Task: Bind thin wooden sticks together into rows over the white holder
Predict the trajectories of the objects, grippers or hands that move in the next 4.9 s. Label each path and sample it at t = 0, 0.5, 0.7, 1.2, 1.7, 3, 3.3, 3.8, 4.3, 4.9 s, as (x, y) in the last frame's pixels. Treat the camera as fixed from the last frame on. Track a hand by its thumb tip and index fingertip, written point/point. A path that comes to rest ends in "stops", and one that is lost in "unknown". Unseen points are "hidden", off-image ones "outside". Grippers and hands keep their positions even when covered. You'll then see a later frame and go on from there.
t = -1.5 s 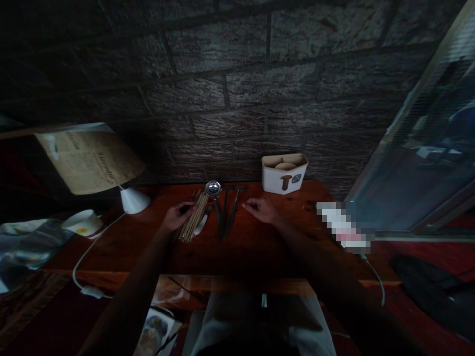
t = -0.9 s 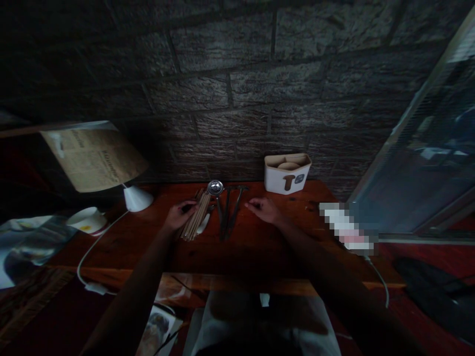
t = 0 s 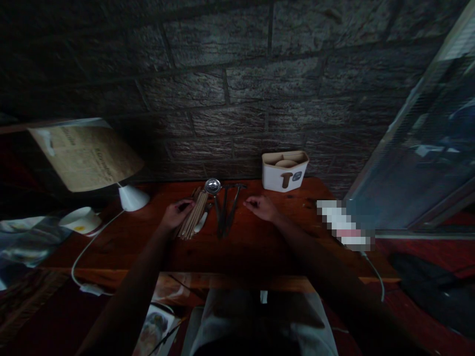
wooden chopstick: hidden hidden hidden hidden hidden hidden hidden (191, 204) (181, 200) (233, 188)
dark metal utensil: (225, 209) (225, 209) (225, 209) (225, 201) (230, 199) (234, 201) (232, 205) stops
dark metal utensil: (234, 208) (234, 208) (234, 208) (236, 199) (241, 197) (246, 201) (246, 200) (246, 200) (246, 200) hidden
left hand: (194, 205)/(195, 203) (196, 206)/(195, 203) (195, 206)/(195, 203) (190, 204)/(193, 202) (186, 205)/(185, 204) (192, 205)/(193, 202) (191, 206)/(189, 202) (192, 206)/(189, 200) (184, 196)/(186, 198) (236, 186)/(237, 189)
right hand: (245, 204)/(246, 210) (245, 204)/(245, 209) (245, 204)/(244, 208) (220, 232)/(216, 223) (227, 223)/(224, 219) (221, 239)/(215, 229) (222, 235)/(217, 224) (222, 234)/(220, 223) (222, 236)/(217, 229) (232, 203)/(229, 203)

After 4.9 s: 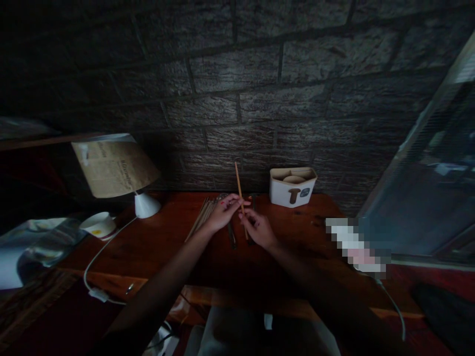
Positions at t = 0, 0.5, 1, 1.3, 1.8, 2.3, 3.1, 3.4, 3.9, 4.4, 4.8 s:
wooden chopstick: (242, 201) (254, 205) (253, 210) stops
left hand: (244, 199)/(245, 201) (198, 207)/(197, 207) (203, 211)/(204, 211) (205, 211)/(204, 213) (205, 212)/(205, 210) (205, 211)/(204, 214) (201, 211)/(203, 210) (198, 205)/(198, 205) (199, 213)/(201, 210) (205, 212)/(205, 215) (204, 211)/(204, 214)
right hand: (240, 216)/(237, 215) (250, 211)/(252, 212) stops

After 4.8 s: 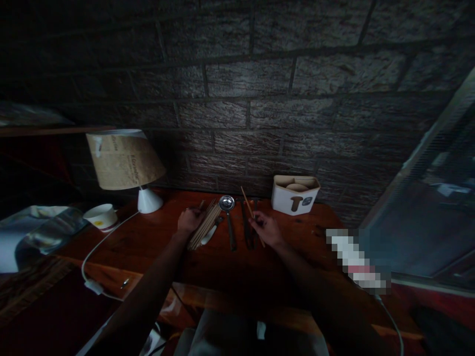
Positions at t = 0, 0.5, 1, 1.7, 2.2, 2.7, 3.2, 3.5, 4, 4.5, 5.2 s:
wooden chopstick: (253, 217) (253, 217) (252, 216) (252, 215) (250, 216) (244, 218) (230, 220) (231, 215) (232, 208) (235, 208) (231, 215)
wooden chopstick: (196, 216) (198, 216) (198, 220) (195, 211) (243, 208) (241, 218) (228, 221) (229, 215) (230, 209) (233, 209) (229, 216)
left hand: (206, 212)/(205, 215) (203, 215)/(205, 214) (203, 213)/(204, 214) (200, 199)/(200, 200) (245, 198)/(241, 197) (237, 197)/(238, 195) (218, 186)/(230, 192) (216, 186)/(234, 193) (221, 188)/(230, 190) (229, 192)/(226, 186) (222, 191)/(224, 194)
right hand: (251, 219)/(251, 216) (251, 218)/(251, 216) (250, 218)/(251, 215) (250, 218)/(248, 217) (246, 216)/(240, 218) (240, 221)/(234, 223) (234, 230)/(228, 235) (237, 229)/(231, 234) (237, 232)/(234, 233) (240, 226)/(235, 222) (236, 231)/(229, 231)

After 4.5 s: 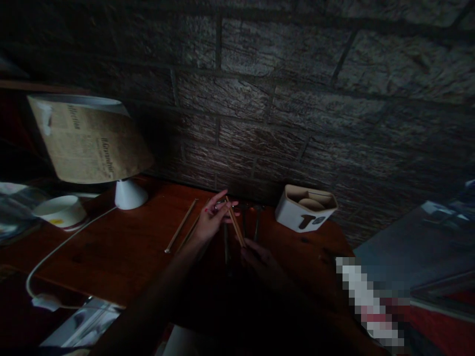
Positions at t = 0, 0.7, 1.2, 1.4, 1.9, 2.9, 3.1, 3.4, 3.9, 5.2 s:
wooden chopstick: (237, 224) (232, 234) (250, 234) (243, 222) (245, 227) (296, 179) (300, 182) (311, 182) (297, 194) (293, 199)
wooden chopstick: (235, 225) (230, 235) (247, 235) (240, 224) (243, 228) (292, 179) (294, 183) (303, 181) (294, 190) (287, 196)
white utensil holder: (305, 210) (305, 210) (305, 210) (305, 210) (306, 216) (314, 242) stops
left hand: (233, 204)/(229, 193) (224, 199)/(225, 204) (250, 220)/(255, 221) (240, 210)/(243, 209) (243, 213)/(243, 204) (306, 182)/(307, 173) (291, 193)/(293, 182) (286, 208)/(292, 208) (284, 210)/(289, 207) (293, 195)/(292, 192)
right hand: (242, 250)/(235, 240) (237, 260)/(227, 253) (247, 235)/(241, 246) (270, 214)/(269, 210) (299, 212)/(295, 209) (288, 203)/(286, 182) (290, 203)/(286, 195) (294, 198)/(291, 205) (287, 206)/(283, 207) (286, 206)/(280, 207)

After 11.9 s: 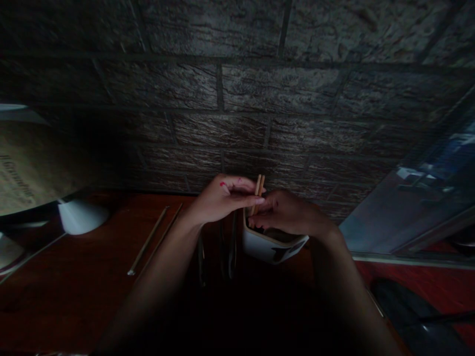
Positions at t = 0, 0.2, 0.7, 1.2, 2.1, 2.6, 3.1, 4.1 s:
left hand: (264, 203)/(264, 194) (262, 203)/(263, 195) (259, 211)/(264, 204) (258, 215)/(262, 212) (262, 205)/(265, 203) (261, 214)/(267, 206) (259, 212)/(259, 215) (257, 209)/(260, 208)
right hand: (252, 222)/(256, 228) (252, 224)/(256, 230) (254, 229)/(261, 236) (256, 239)/(268, 237) (253, 224)/(261, 230) (253, 227)/(257, 232) (253, 231)/(261, 234) (251, 225)/(258, 233)

